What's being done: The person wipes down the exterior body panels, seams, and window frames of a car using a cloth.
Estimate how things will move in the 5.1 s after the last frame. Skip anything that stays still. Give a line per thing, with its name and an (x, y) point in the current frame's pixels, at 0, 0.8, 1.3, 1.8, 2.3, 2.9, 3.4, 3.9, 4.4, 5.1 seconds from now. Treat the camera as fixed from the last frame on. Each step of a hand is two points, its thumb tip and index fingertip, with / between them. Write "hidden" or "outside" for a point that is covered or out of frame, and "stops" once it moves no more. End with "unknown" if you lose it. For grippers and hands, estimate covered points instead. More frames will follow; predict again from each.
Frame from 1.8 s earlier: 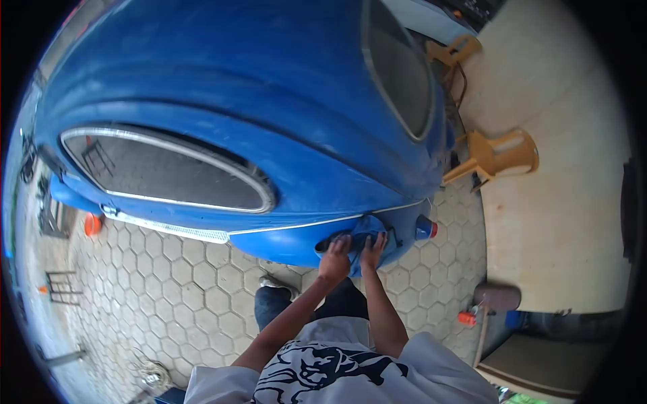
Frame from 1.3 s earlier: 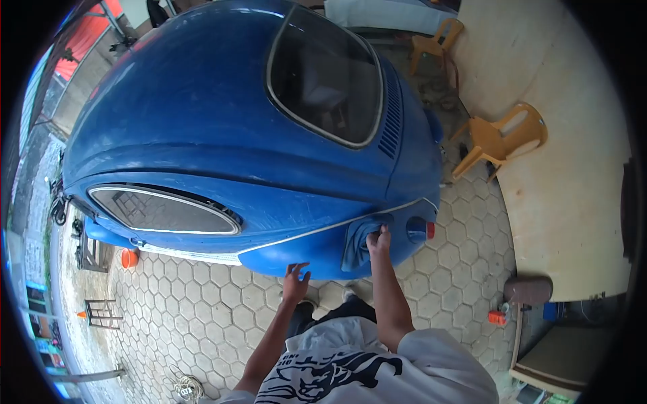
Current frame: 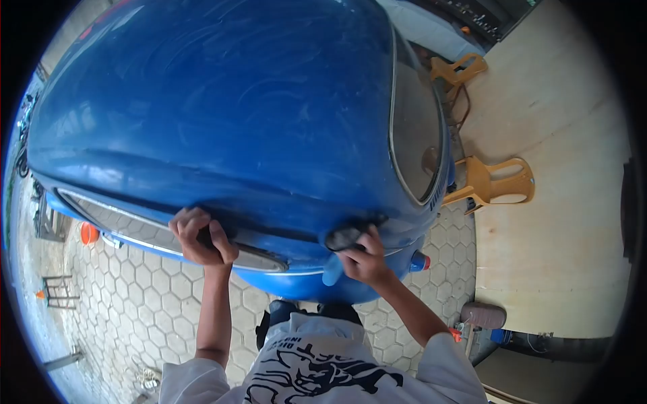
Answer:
blue microfiber cloth with dark trim: (345, 245) (360, 239) (176, 223) (70, 199) (100, 234) (361, 265) (303, 256) (136, 221) (116, 208) (343, 268)
left hand: (214, 221)/(204, 213) (166, 226)/(136, 207) (166, 240)/(144, 213) (124, 240)/(109, 218) (141, 275)/(132, 262) (266, 304)/(259, 294) (209, 274)/(204, 262) (178, 288)/(179, 282) (148, 273)/(151, 268) (226, 275)/(232, 267)
right hand: (341, 252)/(339, 250) (349, 252)/(349, 246) (158, 222)/(149, 203) (47, 184)/(45, 173) (87, 200)/(72, 194) (368, 249)/(370, 243) (296, 263)/(282, 258) (132, 230)/(119, 219) (77, 217)/(75, 207) (385, 255)/(393, 251)

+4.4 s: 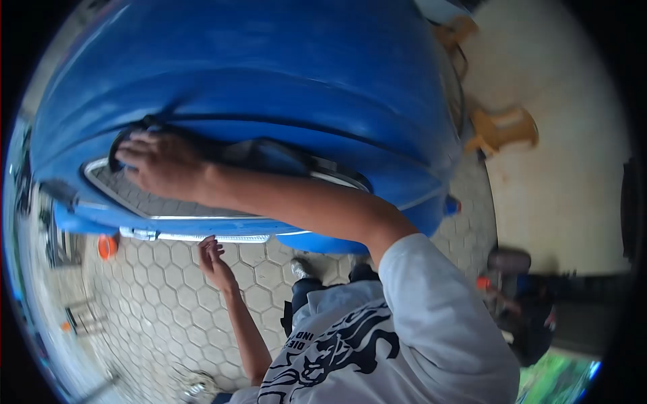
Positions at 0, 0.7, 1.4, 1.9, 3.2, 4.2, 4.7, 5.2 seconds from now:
blue microfiber cloth with dark trim: (192, 151) (401, 208) (412, 208) (408, 210) (350, 226) (409, 208) (388, 220) (387, 216)
left hand: (212, 243)/(215, 238) (344, 196)/(350, 187) (412, 146)/(415, 145) (411, 150)/(416, 144) (343, 148)/(342, 131) (353, 143)/(342, 130) (351, 145)/(344, 132) (320, 245)/(313, 234)
right hand: (134, 171)/(130, 161) (434, 190)/(438, 188) (443, 189)/(437, 188) (422, 187)/(430, 186) (372, 212)/(383, 205) (387, 198)/(404, 182) (374, 219)/(372, 211) (385, 219)/(377, 219)

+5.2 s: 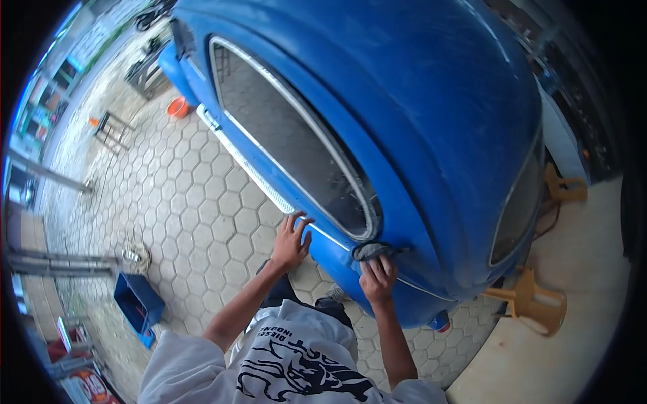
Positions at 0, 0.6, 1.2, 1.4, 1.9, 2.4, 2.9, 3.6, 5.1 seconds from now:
blue microfiber cloth with dark trim: (374, 261) (298, 163) (221, 116) (238, 152) (212, 110) (203, 109) (186, 59) (188, 89) (200, 117)
left hand: (309, 234)/(311, 221) (231, 277)/(232, 281) (214, 210)/(217, 210) (213, 271)/(214, 274) (214, 289)/(216, 291) (206, 255)/(208, 258) (190, 230)/(193, 233) (170, 211)/(172, 215) (168, 166)/(171, 170)
right hand: (371, 262)/(365, 255) (294, 129)/(286, 116) (218, 93)/(213, 86) (242, 132)/(234, 124) (218, 93)/(212, 89) (208, 90)/(205, 85) (191, 46)/(190, 37) (199, 73)/(198, 68) (212, 108)/(208, 103)

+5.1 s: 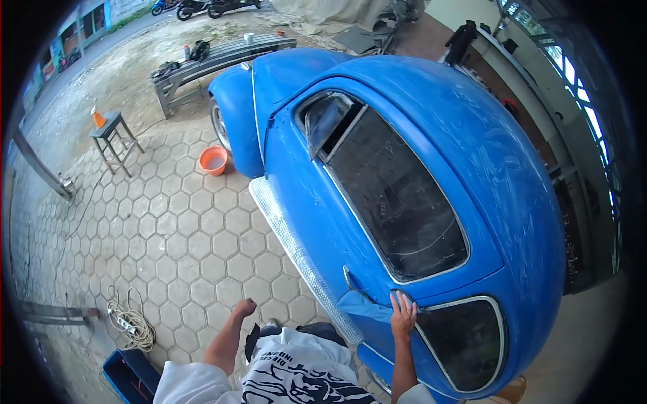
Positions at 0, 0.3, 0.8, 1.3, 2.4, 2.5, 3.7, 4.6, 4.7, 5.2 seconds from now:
blue microfiber cloth with dark trim: (372, 306) (364, 316) (361, 313) (385, 321) (456, 292) (430, 296) (393, 241) (395, 197) (371, 212) (337, 169)
left hand: (254, 304)/(253, 305) (259, 305)/(257, 304) (248, 354)/(249, 357) (253, 332)/(251, 337) (235, 291)/(237, 292) (239, 295)/(240, 294) (345, 219)/(352, 221) (325, 177)/(328, 182) (322, 180)/(325, 184) (288, 184)/(291, 188)
right hand: (399, 308)/(392, 297) (370, 302)/(363, 292) (361, 295)/(358, 289) (390, 302)/(388, 289) (457, 279)/(473, 268) (431, 283)/(444, 273) (385, 216)/(391, 207) (385, 182)/(396, 171) (357, 188)/(362, 175) (345, 175)/(346, 159)

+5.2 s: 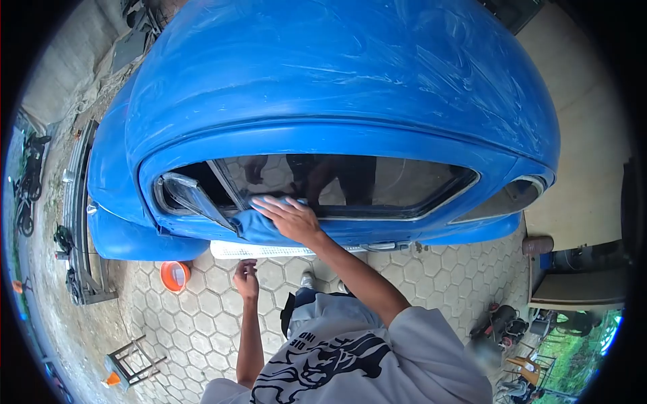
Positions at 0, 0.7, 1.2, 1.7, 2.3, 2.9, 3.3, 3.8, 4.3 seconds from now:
blue microfiber cloth with dark trim: (265, 222) (318, 186) (306, 243) (278, 227) (404, 245) (551, 190) (541, 194) (502, 171) (533, 199)
left hand: (248, 264)/(254, 262) (234, 285)/(238, 281) (267, 313)/(271, 311) (262, 303)/(265, 304) (269, 327)/(268, 331) (339, 255)/(341, 250) (340, 300)/(336, 301) (359, 270)/(355, 270) (332, 333)/(326, 336)
right hand: (276, 213)/(257, 203) (308, 199)/(297, 178) (334, 238)/(321, 223) (267, 238)/(252, 226) (385, 244)/(396, 223) (543, 174)/(551, 159) (562, 168)/(557, 167) (504, 157)/(506, 146) (559, 171)/(558, 165)

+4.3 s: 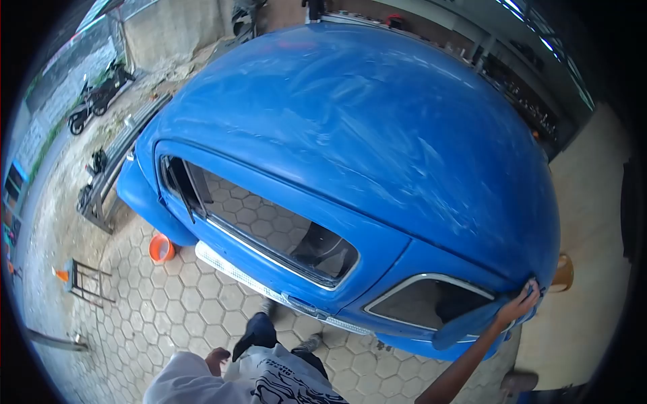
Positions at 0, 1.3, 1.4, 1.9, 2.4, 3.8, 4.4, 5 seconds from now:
blue microfiber cloth with dark trim: (480, 317) (165, 152) (164, 152) (159, 149) (156, 155) (151, 149) (134, 185) (151, 160)
left hand: (232, 356)/(228, 356) (198, 285)/(200, 287) (189, 289)/(190, 291) (171, 278)/(173, 282) (157, 274)/(160, 278) (157, 171)/(155, 154) (139, 191)/(141, 175) (156, 182)/(159, 179)
right hand: (530, 287)/(532, 281) (163, 133)/(164, 121) (158, 133)/(158, 124) (149, 154)/(150, 154) (150, 172)/(152, 173) (150, 121)/(149, 108) (139, 178)/(135, 168) (154, 159)/(157, 147)

